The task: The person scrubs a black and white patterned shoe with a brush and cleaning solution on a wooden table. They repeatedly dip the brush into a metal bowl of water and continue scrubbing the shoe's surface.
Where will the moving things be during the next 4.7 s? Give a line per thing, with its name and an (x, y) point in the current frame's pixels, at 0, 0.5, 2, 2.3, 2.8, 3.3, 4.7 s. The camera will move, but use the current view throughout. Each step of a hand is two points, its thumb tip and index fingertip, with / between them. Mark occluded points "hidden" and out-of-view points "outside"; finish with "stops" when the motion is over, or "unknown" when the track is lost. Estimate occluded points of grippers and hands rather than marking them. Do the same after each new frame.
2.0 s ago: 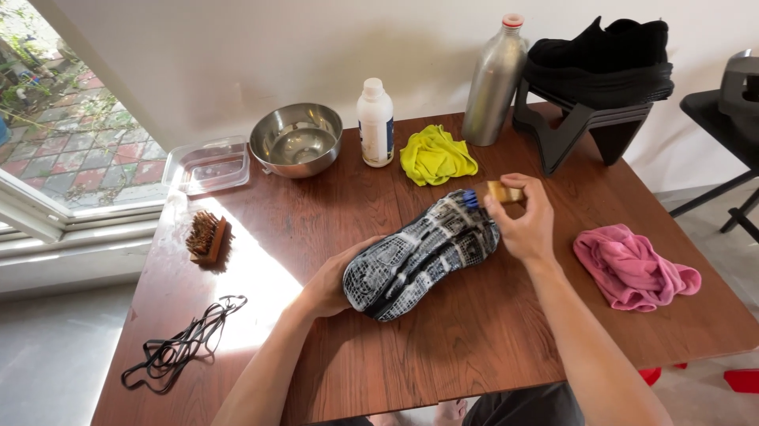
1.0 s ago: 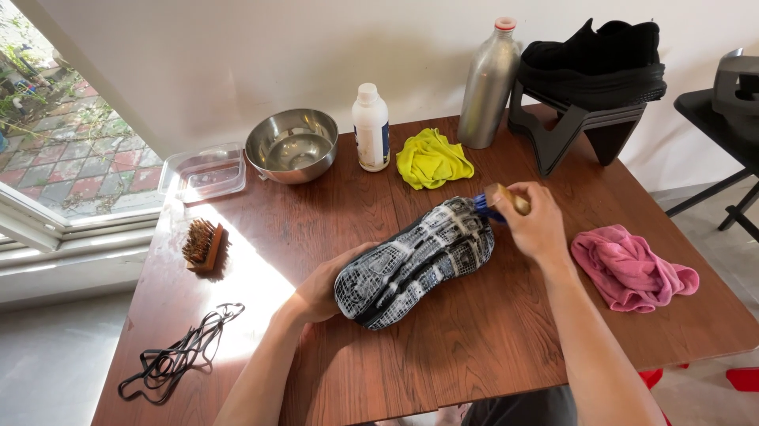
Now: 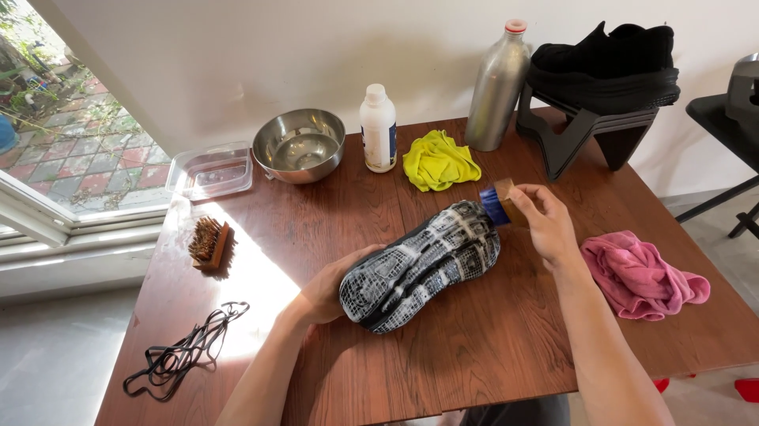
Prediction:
wooden brush with blue bristles: (503, 202) (503, 199) (452, 220) (437, 227) (428, 235) (430, 233) (494, 194)
right hand: (514, 187)/(516, 187) (505, 194)/(514, 184) (441, 236)/(457, 205) (427, 244)/(442, 212) (418, 255)/(430, 220) (421, 252)/(434, 215) (485, 198)/(501, 183)

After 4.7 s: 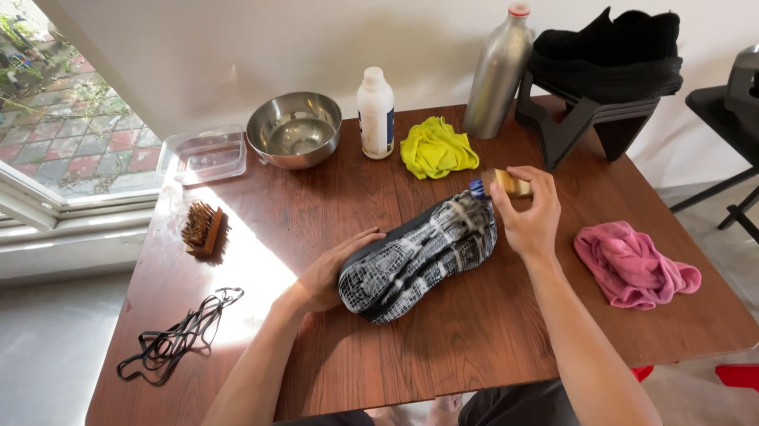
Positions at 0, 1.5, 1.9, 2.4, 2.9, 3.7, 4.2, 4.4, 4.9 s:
black sneaker with soapy patterned sole: (419, 257) (409, 247) (410, 247) (412, 246) (413, 244) (420, 235) (418, 237) (419, 239) (416, 242)
wooden brush with blue bristles: (498, 185) (490, 202) (481, 205) (479, 195) (472, 197) (406, 248) (426, 227) (426, 222) (440, 214)
left hand: (373, 292)/(381, 238) (369, 293)/(373, 234) (373, 295)/(375, 236) (380, 299)/(382, 240) (378, 297)/(376, 239) (388, 290)/(383, 234) stops
right hand: (489, 188)/(506, 174) (486, 206)/(499, 188) (476, 214)/(489, 187) (467, 203)/(480, 177) (459, 211)/(475, 179) (395, 273)/(404, 231) (412, 249)/(426, 210) (414, 244)/(427, 204) (427, 233)/(440, 197)

